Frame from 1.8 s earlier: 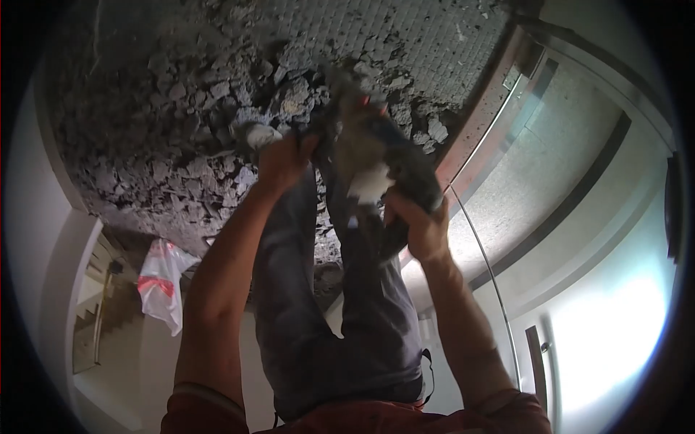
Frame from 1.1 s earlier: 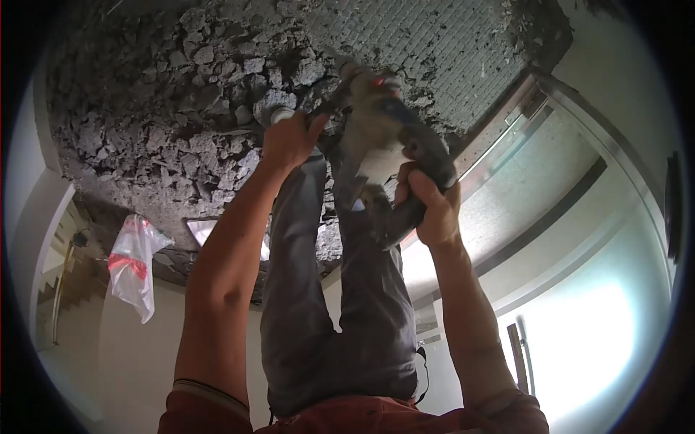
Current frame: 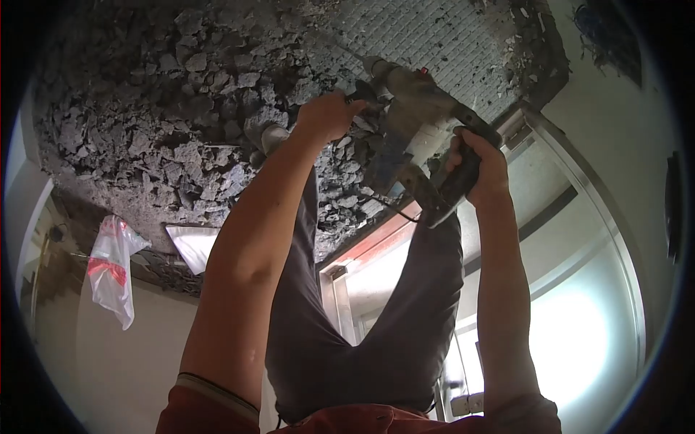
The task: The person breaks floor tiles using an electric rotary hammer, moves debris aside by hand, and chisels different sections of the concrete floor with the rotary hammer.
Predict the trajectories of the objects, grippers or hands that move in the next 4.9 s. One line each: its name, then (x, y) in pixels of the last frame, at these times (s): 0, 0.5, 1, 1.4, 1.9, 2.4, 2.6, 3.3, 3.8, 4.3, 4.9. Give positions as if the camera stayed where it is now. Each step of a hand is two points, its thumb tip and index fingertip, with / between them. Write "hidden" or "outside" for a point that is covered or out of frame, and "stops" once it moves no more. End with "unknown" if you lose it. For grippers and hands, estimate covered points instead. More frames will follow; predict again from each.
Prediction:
blue and gray rotary hammer: (424, 128) (484, 198) (483, 186) (477, 180) (471, 166) (474, 155) (472, 148) (457, 151) (477, 181) (467, 166) (459, 163)
left hand: (362, 106)/(336, 109) (455, 181)/(436, 175) (489, 157)/(483, 147) (501, 153)/(496, 144) (487, 129)/(486, 128) (484, 122)/(485, 118) (481, 112)/(482, 108) (460, 102)/(459, 95) (481, 137)/(479, 130) (475, 127)/(474, 125) (471, 127)/(468, 125)
right hand: (466, 132)/(460, 132) (505, 224)/(496, 217) (497, 200)/(490, 198) (492, 193)/(483, 185) (487, 175)/(481, 172) (491, 163)/(485, 159) (491, 155)/(482, 147) (478, 167)/(467, 158) (505, 197)/(494, 189) (490, 175)/(482, 170) (480, 169)/(467, 162)

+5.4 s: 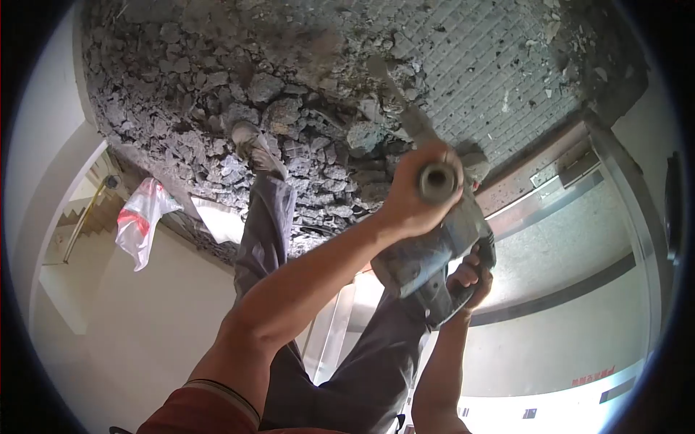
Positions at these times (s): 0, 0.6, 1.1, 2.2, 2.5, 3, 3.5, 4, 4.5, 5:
blue and gray rotary hammer: (440, 239) (431, 184) (439, 179) (439, 166) (419, 179) (328, 240) (334, 199) (364, 212) (397, 178) (394, 169)
left hand: (461, 190)/(457, 180) (448, 99)/(445, 95) (452, 91)/(447, 79) (460, 103)/(453, 94) (436, 111)/(424, 103) (304, 175)/(292, 168) (300, 120)/(306, 117) (396, 144)/(379, 145) (425, 100)/(413, 101) (422, 93)/(411, 95)
right hand: (489, 269)/(478, 245) (494, 222)/(481, 204) (498, 212)/(488, 198) (488, 188)/(475, 178) (474, 211)/(461, 198) (395, 265)/(388, 250) (399, 225)/(397, 213) (407, 254)/(405, 233) (442, 202)/(435, 195) (439, 187)/(431, 182)

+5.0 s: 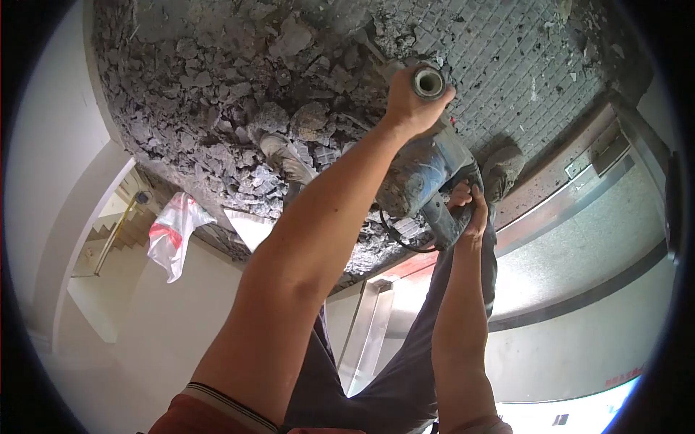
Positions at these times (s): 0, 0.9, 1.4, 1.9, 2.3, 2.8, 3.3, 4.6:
blue and gray rotary hammer: (429, 168) (383, 205) (386, 141) (359, 227) (420, 208) (350, 253) (304, 208) (357, 309)
left hand: (450, 85)/(439, 88) (398, 129)/(382, 125) (354, 58)/(343, 60) (365, 146)/(342, 140) (420, 113)/(413, 113) (298, 153)/(314, 151) (259, 188)/(281, 185) (296, 295)/(318, 291)
right hand: (476, 185)/(467, 179) (451, 241)/(440, 218) (460, 151)/(451, 143) (424, 262)/(422, 238) (477, 258)/(474, 240) (384, 319)/(393, 305) (311, 273)/(301, 267) (361, 353)/(363, 341)

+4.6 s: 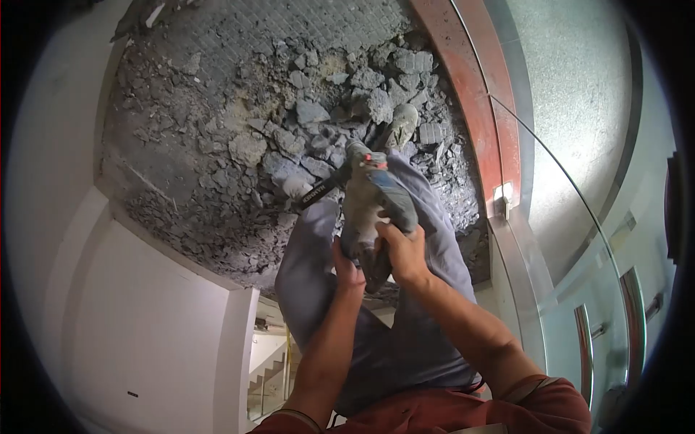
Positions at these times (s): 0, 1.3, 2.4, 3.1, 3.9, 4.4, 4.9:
blue and gray rotary hammer: (375, 201) (342, 217) (320, 141) (312, 153) (316, 126) (320, 131) (310, 152)
left hand: (338, 236)/(358, 222) (299, 217)/(288, 196) (311, 157)/(313, 129) (301, 168)/(307, 139) (306, 143)/(318, 118) (307, 143)/(313, 113) (294, 167)/(303, 137)
right hand: (380, 225)/(380, 215) (369, 261)/(363, 249) (322, 173)/(321, 163) (305, 188)/(305, 177) (304, 159)/(303, 150) (310, 165)/(308, 163) (307, 187)/(306, 175)

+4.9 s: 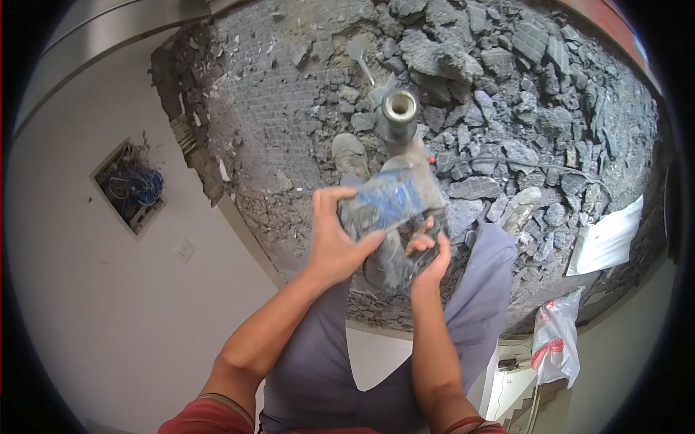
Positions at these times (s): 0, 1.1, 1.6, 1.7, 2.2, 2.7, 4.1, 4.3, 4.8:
blue and gray rotary hammer: (402, 193) (399, 158) (406, 164) (409, 163) (412, 146) (419, 207) (407, 141) (393, 148) (387, 147)
left hand: (375, 231)/(351, 190) (386, 186)/(361, 150) (387, 201)/(358, 172) (392, 195)/(361, 166) (404, 178)/(373, 148) (398, 245)/(370, 214) (407, 170)/(367, 144) (384, 179)/(350, 153) (380, 176)/(349, 150)
right hand: (442, 233)/(433, 218) (433, 197)/(426, 187) (456, 199)/(449, 192) (464, 189)/(458, 185) (460, 175)/(452, 172) (467, 242)/(457, 230) (466, 162)/(451, 157) (451, 173)/(440, 168) (445, 169)/(431, 161)

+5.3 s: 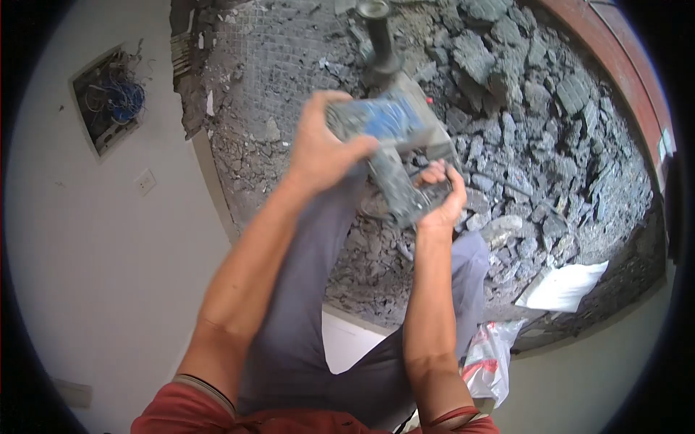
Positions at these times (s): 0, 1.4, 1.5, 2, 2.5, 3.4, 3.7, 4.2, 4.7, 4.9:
blue and gray rotary hammer: (396, 119) (354, 58) (359, 4) outside outside outside outside outside hidden hidden
left hand: (367, 142)/(342, 103) (280, 159)/(308, 113) (329, 145)/(348, 99) (291, 167)/(305, 151) (314, 73)/(329, 70) outside/(385, 18) outside/(382, 0) (392, 37)/(440, 74) outside outside
right hand: (452, 165)/(446, 164) (512, 113)/(513, 78) outside unknown

